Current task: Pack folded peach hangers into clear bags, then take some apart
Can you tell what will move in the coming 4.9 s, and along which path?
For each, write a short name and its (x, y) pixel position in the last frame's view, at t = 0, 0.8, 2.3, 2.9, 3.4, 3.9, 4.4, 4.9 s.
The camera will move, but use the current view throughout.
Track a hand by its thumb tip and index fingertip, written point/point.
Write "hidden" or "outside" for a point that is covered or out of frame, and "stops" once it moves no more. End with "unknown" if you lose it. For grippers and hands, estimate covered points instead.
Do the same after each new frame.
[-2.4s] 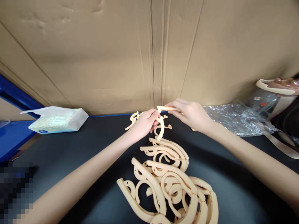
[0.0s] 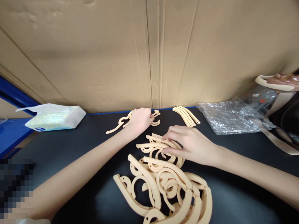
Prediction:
peach folding hanger: (178, 174) (189, 136) (189, 130) (159, 112) (157, 119) (152, 114) (159, 118) (170, 117)
peach curved hanger arm: hidden hidden hidden hidden hidden (200, 100) (189, 110) (195, 120)
left hand: (155, 116)/(150, 113) (164, 123)/(166, 126) (129, 111)/(127, 110) (153, 116)/(157, 133) (158, 136)/(167, 126) (158, 106)/(155, 116) (160, 109)/(160, 111) (159, 107)/(160, 110)
right hand: (162, 150)/(165, 143) (175, 124)/(179, 125) (185, 96)/(183, 97) (184, 104)/(199, 103) (171, 118)/(174, 117) (199, 104)/(203, 103) (182, 109)/(185, 108) (174, 104)/(175, 112)

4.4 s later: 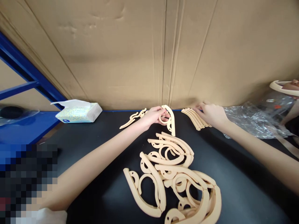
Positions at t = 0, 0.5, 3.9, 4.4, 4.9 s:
peach folding hanger: (169, 117) (181, 116) (224, 138) (189, 129) (174, 131)
peach curved hanger arm: (199, 112) (205, 120) hidden hidden hidden
right hand: (191, 110)/(195, 110) (185, 105)/(186, 112) (200, 117)/(193, 120) (197, 117)/(205, 117) (186, 134)/(179, 133)

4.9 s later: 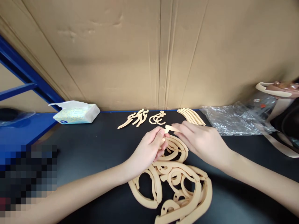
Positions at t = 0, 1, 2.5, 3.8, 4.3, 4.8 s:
peach folding hanger: (172, 148) (172, 148) (164, 135) hidden (159, 97) (159, 115)
left hand: (167, 129)/(167, 140) (139, 111)/(137, 108) (156, 125)/(157, 121) (146, 107)/(140, 113) (160, 105)/(160, 110) (162, 122)/(168, 116)
right hand: (180, 131)/(174, 131) (192, 112)/(194, 108) (207, 123)/(197, 118) unknown

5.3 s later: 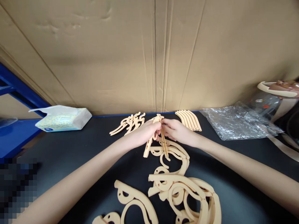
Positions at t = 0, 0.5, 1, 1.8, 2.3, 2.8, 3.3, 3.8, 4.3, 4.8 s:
peach folding hanger: (156, 128) (149, 126) (167, 127) (155, 123) (164, 114) (173, 113) (198, 123) (174, 113) (160, 122) hidden
peach hanger hook: hidden hidden hidden hidden hidden hidden (158, 116) (157, 123) stops
left hand: (161, 128)/(160, 130) (158, 126)/(160, 129) (166, 137)/(169, 135) (154, 109)/(152, 119) (160, 108)/(158, 114) (159, 111)/(155, 124) (162, 115)/(159, 112) (150, 106)/(159, 116) (157, 116)/(158, 122) (158, 116)/(156, 122)
right hand: (157, 131)/(159, 128) (162, 130)/(164, 131) (174, 112)/(176, 109) (167, 114)/(168, 115) (162, 113)/(164, 110) (175, 111)/(170, 115) (181, 95)/(177, 97) (189, 96)/(195, 92) (171, 121)/(169, 122) (167, 114)/(169, 116)

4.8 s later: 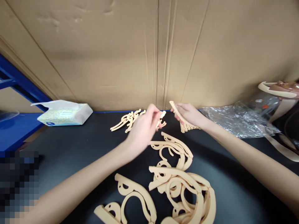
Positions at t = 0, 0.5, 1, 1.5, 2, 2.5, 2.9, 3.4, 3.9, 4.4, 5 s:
peach folding hanger: (173, 151) (173, 151) (173, 151) (172, 140) (197, 134) (202, 121) (167, 102) (157, 116) (159, 121) (152, 124) (154, 122)
peach hanger end piece: (160, 118) (138, 124) (137, 119) hidden hidden hidden hidden hidden hidden hidden hidden
peach curved hanger arm: (178, 113) (178, 114) (175, 123) (178, 124) (178, 124) (178, 124) (178, 124) (178, 124) (178, 124) hidden hidden
peach hanger end piece: hidden hidden hidden hidden hidden (135, 109) (118, 115) stops
peach curved hanger arm: hidden hidden hidden hidden hidden hidden hidden hidden (180, 112) (178, 121) (177, 122)
left hand: (158, 113)/(156, 118) (148, 118)/(147, 116) (152, 147)/(151, 144) (160, 114)/(161, 117) (155, 105)/(155, 118) (139, 104)/(137, 110) (154, 99)/(161, 115) (160, 121)/(167, 113) (165, 124)/(162, 126) (158, 112)/(154, 116) (161, 114)/(152, 115)
right hand: (167, 111)/(169, 114) (173, 114)/(169, 113) (171, 132)/(171, 127) (165, 111)/(164, 121) (170, 111)/(170, 115) (180, 95)/(177, 99) (192, 92)/(199, 90) (172, 108)/(169, 105) (169, 114)/(172, 114) (170, 117)/(172, 113) (173, 119)/(175, 113)

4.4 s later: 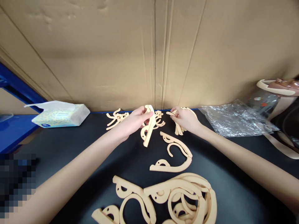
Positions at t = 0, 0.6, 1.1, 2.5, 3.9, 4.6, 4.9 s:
peach folding hanger: (150, 124) (152, 122) (158, 120) (194, 127) hidden hidden hidden
peach folding hanger: (181, 153) (181, 153) (181, 153) (181, 153) (181, 153) (181, 153) (189, 146)
peach curved hanger arm: hidden hidden hidden hidden (183, 104) (174, 121) (174, 121)
left hand: (156, 112)/(152, 116) (160, 114)/(150, 115) (163, 111)/(155, 116) (159, 107)/(159, 111) (144, 108)/(140, 117) (165, 139)/(171, 138) (174, 137)/(173, 137)
right hand: (169, 116)/(171, 112) (171, 118)/(173, 113) (164, 111)/(165, 114) (187, 89)/(185, 96) (171, 101)/(173, 103) (184, 126)/(182, 123) (181, 121)/(178, 122)

